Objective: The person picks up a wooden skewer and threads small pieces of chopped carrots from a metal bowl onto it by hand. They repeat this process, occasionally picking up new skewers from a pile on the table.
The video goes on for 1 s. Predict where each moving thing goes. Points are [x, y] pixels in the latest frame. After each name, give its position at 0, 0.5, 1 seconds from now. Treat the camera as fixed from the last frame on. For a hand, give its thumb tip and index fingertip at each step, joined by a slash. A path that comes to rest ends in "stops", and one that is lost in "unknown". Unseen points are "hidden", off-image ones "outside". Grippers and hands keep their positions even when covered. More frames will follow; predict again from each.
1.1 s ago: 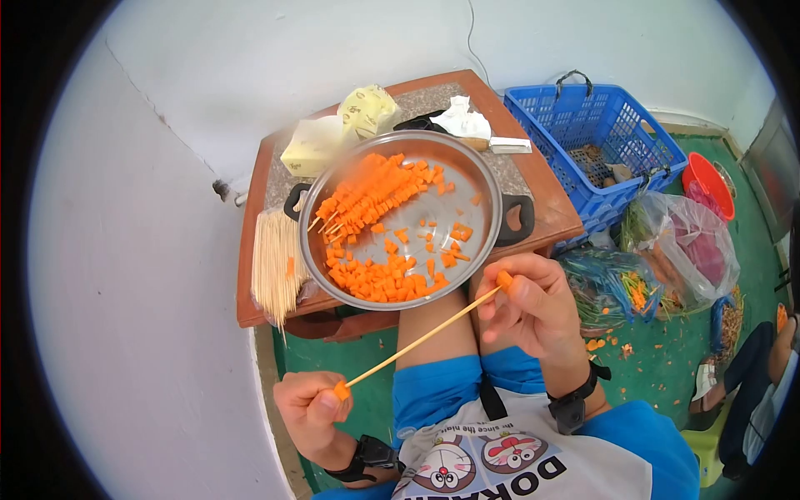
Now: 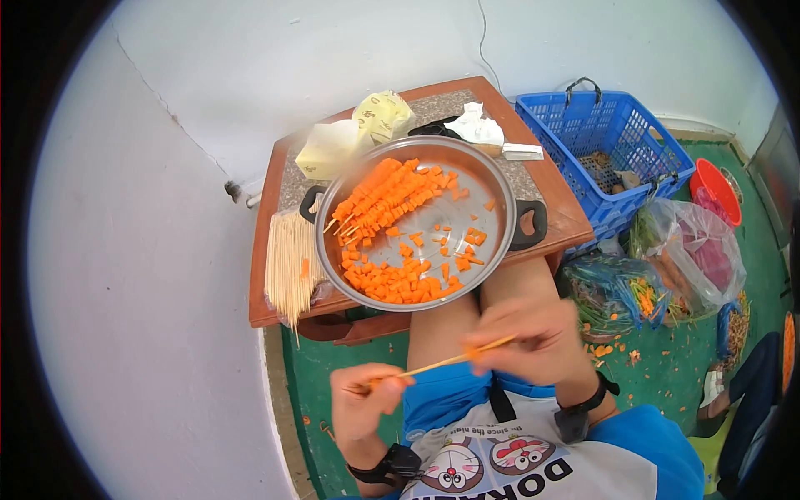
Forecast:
wooden skewer with threaded carrot: [434, 365] [463, 342] [420, 332]
small orange carrot piece: [474, 355] [426, 359] hidden
left hand: [393, 377]/[403, 376] [415, 366]/[424, 371] [377, 355]/[391, 381]
right hand: [479, 364]/[462, 342] [435, 371]/[419, 351] [453, 259]/[449, 247]

